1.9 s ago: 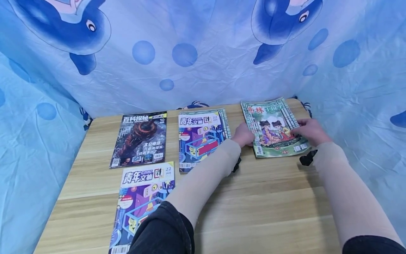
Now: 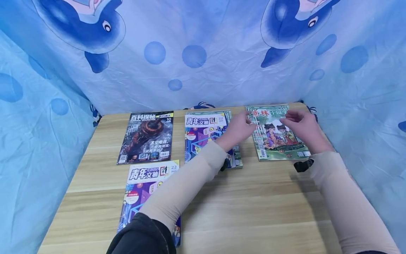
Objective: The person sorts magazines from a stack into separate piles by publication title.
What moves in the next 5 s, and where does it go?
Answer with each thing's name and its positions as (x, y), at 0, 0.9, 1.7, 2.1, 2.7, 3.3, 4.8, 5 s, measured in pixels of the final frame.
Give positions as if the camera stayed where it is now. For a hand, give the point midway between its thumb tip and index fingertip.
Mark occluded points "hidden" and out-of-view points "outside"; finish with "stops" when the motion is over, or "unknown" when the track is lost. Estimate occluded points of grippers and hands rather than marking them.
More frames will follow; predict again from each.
left hand: (250, 117) (188, 123) (170, 134) (169, 134) (168, 133) (171, 129) (179, 120) (179, 120)
right hand: (283, 114) (255, 118) (244, 129) (241, 129) (240, 130) (238, 135) (234, 149) (234, 149)

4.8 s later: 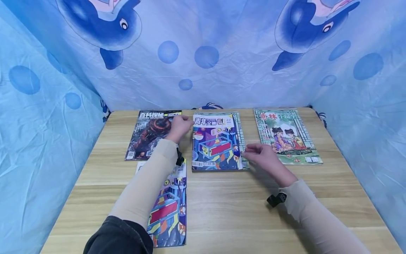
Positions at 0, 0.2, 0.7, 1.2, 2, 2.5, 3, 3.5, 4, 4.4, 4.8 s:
purple illustrated magazine: (216, 143) (216, 143) (216, 143) (216, 142) (217, 141) (217, 141) (216, 140) (209, 145) (196, 156) (182, 172) (170, 186)
left hand: (187, 119) (187, 120) (190, 124) (191, 124) (195, 123) (195, 121) (193, 120) (185, 124) (172, 134) (158, 149) (148, 161)
right hand: (242, 151) (241, 151) (239, 149) (239, 150) (238, 150) (236, 152) (235, 151) (228, 157) (216, 168) (202, 184) (191, 198)

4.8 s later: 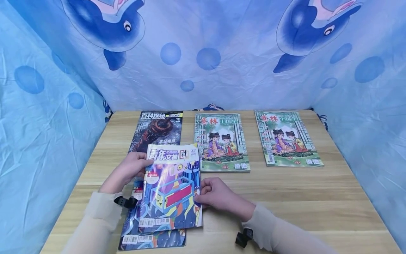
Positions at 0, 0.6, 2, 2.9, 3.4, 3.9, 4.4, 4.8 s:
purple illustrated magazine: (172, 186) (161, 200) (161, 202) (164, 203) stops
left hand: (149, 161) (142, 177) (136, 166) (165, 136) (184, 130) (186, 128) (186, 130) (189, 132)
right hand: (192, 199) (182, 215) (188, 211) (221, 149) (240, 133) (249, 131) (248, 132) (246, 135)

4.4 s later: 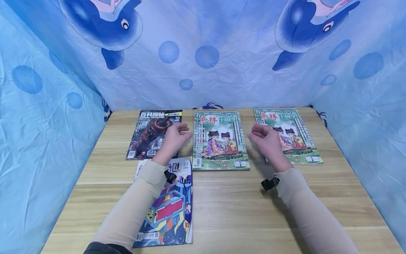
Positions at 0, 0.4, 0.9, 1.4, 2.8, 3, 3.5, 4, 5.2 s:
green magazine with two cartoon girls: (220, 140) (220, 140) (220, 140) (220, 140) (221, 138) (221, 138) (223, 133) (233, 132) (267, 131)
left hand: (185, 129) (189, 131) (192, 132) (193, 134) (195, 134) (195, 133) (197, 130) (205, 130) (240, 128)
right hand: (248, 130) (245, 133) (242, 135) (240, 137) (240, 138) (240, 139) (242, 136) (253, 134) (286, 135)

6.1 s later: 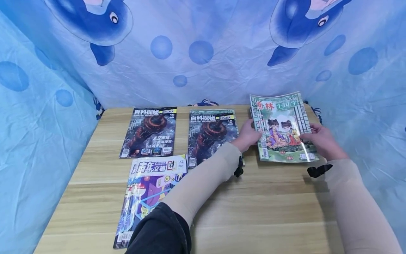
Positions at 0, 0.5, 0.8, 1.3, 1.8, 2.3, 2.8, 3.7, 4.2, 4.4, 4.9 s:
left hand: (255, 128) (258, 129) (259, 132) (260, 137) (258, 138) (256, 133) (243, 120) (191, 117) (180, 125) (179, 126) (179, 129)
right hand: (300, 131) (305, 128) (305, 129) (304, 129) (304, 131) (308, 125) (296, 114) (261, 116) (248, 124) (247, 124) (244, 127)

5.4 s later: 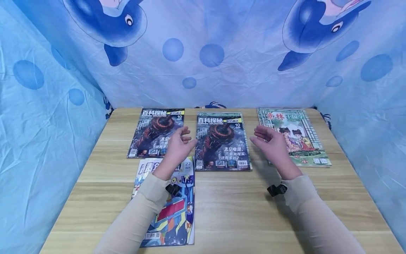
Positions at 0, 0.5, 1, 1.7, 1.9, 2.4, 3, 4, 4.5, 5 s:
left hand: (188, 133) (191, 132) (192, 130) (193, 131) (194, 132) (194, 132) (197, 130) (198, 132) (197, 130) (190, 130)
right hand: (251, 132) (247, 134) (243, 133) (241, 134) (242, 134) (242, 135) (242, 135) (242, 135) (241, 135) (237, 135)

